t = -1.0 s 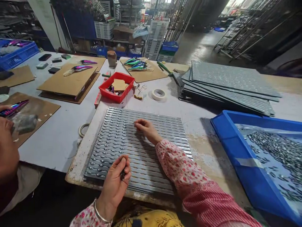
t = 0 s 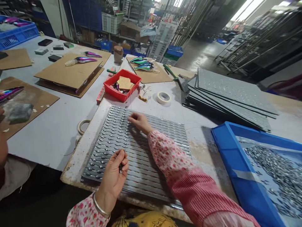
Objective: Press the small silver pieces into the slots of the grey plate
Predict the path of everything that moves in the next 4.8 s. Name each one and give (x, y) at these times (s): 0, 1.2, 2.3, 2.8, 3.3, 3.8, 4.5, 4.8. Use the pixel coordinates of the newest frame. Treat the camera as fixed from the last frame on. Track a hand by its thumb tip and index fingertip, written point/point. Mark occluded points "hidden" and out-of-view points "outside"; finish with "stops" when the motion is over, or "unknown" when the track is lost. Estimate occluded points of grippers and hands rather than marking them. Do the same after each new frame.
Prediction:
handful of small silver pieces: (121, 168) (123, 166) (123, 164) (120, 162) (121, 160) (122, 164) (120, 168) (119, 174)
small silver piece: (128, 119) (130, 117) (130, 111) hidden hidden hidden hidden hidden
small silver piece: hidden hidden hidden hidden (124, 149) (126, 145) (129, 110) (129, 111)
right hand: (128, 119)/(129, 121) (130, 117)/(130, 118) (131, 112)/(131, 113) (125, 136)/(125, 137) (123, 146)/(125, 149) (126, 140)/(128, 143) (131, 109)/(131, 111) (131, 111)/(132, 111)

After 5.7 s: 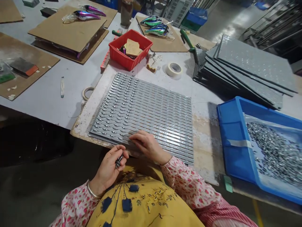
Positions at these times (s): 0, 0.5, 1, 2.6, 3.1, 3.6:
handful of small silver pieces: (119, 161) (119, 164) (119, 161) hidden (128, 179) (124, 169)

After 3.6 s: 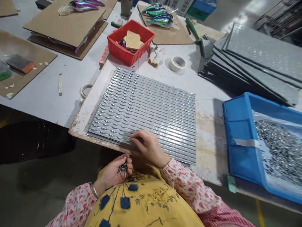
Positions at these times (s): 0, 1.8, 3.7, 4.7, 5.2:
handful of small silver pieces: (123, 168) (115, 168) (118, 164) (118, 156) (119, 152)
left hand: (127, 158)/(128, 156) (123, 154)/(123, 153) (123, 154)/(125, 149) (125, 142)/(125, 141) (124, 142)/(127, 138)

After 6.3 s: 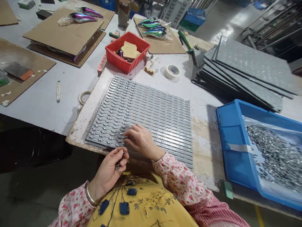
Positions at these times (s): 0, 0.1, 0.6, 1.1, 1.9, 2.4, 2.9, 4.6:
handful of small silver pieces: (118, 166) (118, 166) (117, 166) (117, 165) (121, 158) (118, 162) (121, 165) hidden
left hand: (124, 151)/(126, 150) (124, 151)/(126, 150) (124, 152)/(127, 149) (124, 151)/(126, 150) (123, 148)/(127, 143) (124, 150)/(127, 147) (127, 151)/(127, 149) (126, 151)/(128, 152)
right hand: (125, 138)/(126, 137) (124, 139)/(125, 138) (133, 131)/(129, 131) (131, 132)/(131, 134) (133, 135)/(133, 135) (132, 129)/(134, 131) (132, 129)/(135, 131) (135, 132)/(136, 132)

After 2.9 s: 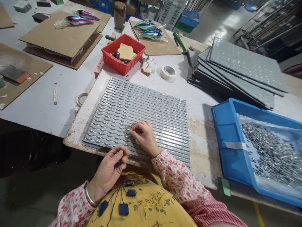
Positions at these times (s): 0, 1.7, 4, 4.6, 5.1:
handful of small silver pieces: (119, 166) hidden (118, 162) (120, 162) (118, 155)
left hand: (124, 152)/(125, 150) (124, 152)/(126, 153) (121, 150)/(125, 148) (125, 148)/(123, 146) (122, 144)/(121, 146)

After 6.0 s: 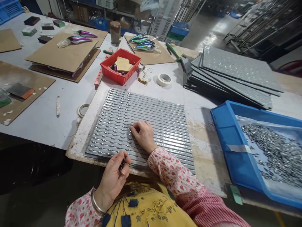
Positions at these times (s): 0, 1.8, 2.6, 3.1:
handful of small silver pieces: (122, 165) (122, 173) (121, 171) (122, 166)
left hand: (124, 153)/(127, 154) (123, 161)/(125, 156) (126, 155)/(126, 153) (123, 150)/(123, 149)
right hand: (131, 127)/(134, 130) (135, 135)/(134, 135) (132, 124)/(131, 124) (127, 152)/(127, 152)

